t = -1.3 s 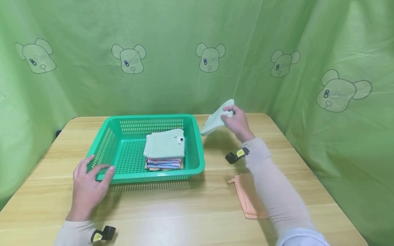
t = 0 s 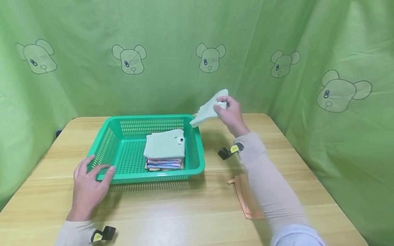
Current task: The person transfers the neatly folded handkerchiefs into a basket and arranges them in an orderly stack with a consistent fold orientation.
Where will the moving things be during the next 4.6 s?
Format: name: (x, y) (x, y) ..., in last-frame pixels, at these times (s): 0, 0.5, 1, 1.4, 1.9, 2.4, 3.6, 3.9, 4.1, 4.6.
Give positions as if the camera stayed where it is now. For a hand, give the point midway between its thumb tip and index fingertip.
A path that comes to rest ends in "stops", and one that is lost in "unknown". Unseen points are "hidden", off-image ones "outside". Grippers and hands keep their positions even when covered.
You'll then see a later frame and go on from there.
folded light green handkerchief: (210, 109) (203, 109) (197, 112) (191, 114) (184, 116) (178, 119) (167, 126) (165, 128) (163, 129) (161, 131)
right hand: (225, 103) (218, 104) (214, 103) (209, 105) (202, 106) (197, 109) (187, 115) (184, 118) (181, 119) (180, 121)

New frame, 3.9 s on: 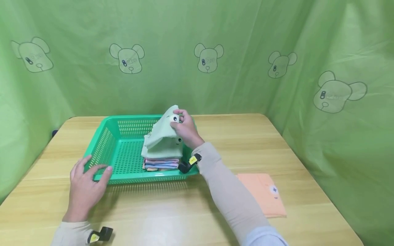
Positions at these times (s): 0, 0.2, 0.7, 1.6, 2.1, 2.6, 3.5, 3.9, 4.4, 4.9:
folded light green handkerchief: (163, 128) (161, 129) (159, 131) (160, 141) stops
right hand: (182, 118) (180, 119) (178, 121) (182, 135) (185, 139) (187, 142) (182, 139) (184, 131) (185, 126) (197, 122)

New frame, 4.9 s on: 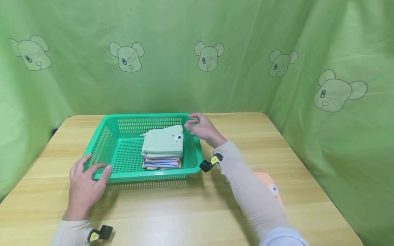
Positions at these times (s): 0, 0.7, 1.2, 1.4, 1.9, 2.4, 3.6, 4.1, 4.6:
folded orange handkerchief: (271, 189) (271, 189) (271, 189) (271, 189) (271, 189) (242, 162) (243, 160) (242, 153) (235, 147)
right hand: (197, 121) (222, 126) (238, 138) (243, 150) (268, 172) (257, 139) (263, 155) (261, 149) (256, 146)

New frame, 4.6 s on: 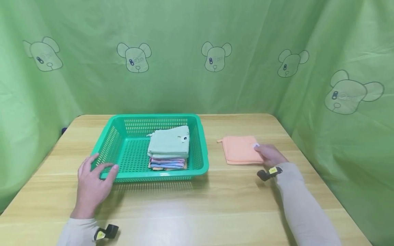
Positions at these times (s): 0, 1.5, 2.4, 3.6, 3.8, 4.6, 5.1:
folded orange handkerchief: (243, 150) (242, 135) (239, 125) (230, 115) (227, 113) (210, 113) (199, 114)
right hand: (263, 148) (262, 127) (260, 116) (251, 106) (248, 105) (231, 103) (221, 106)

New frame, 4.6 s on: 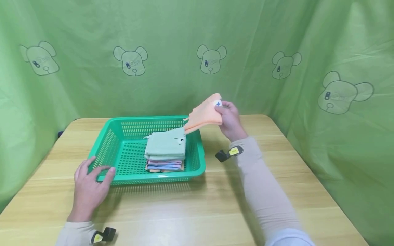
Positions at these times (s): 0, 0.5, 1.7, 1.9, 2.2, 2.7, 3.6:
folded orange handkerchief: (204, 114) (194, 115) (175, 124) (172, 125) (165, 127) (162, 136) hidden
right hand: (227, 105) (216, 107) (197, 115) (194, 115) (188, 116) (184, 126) unknown

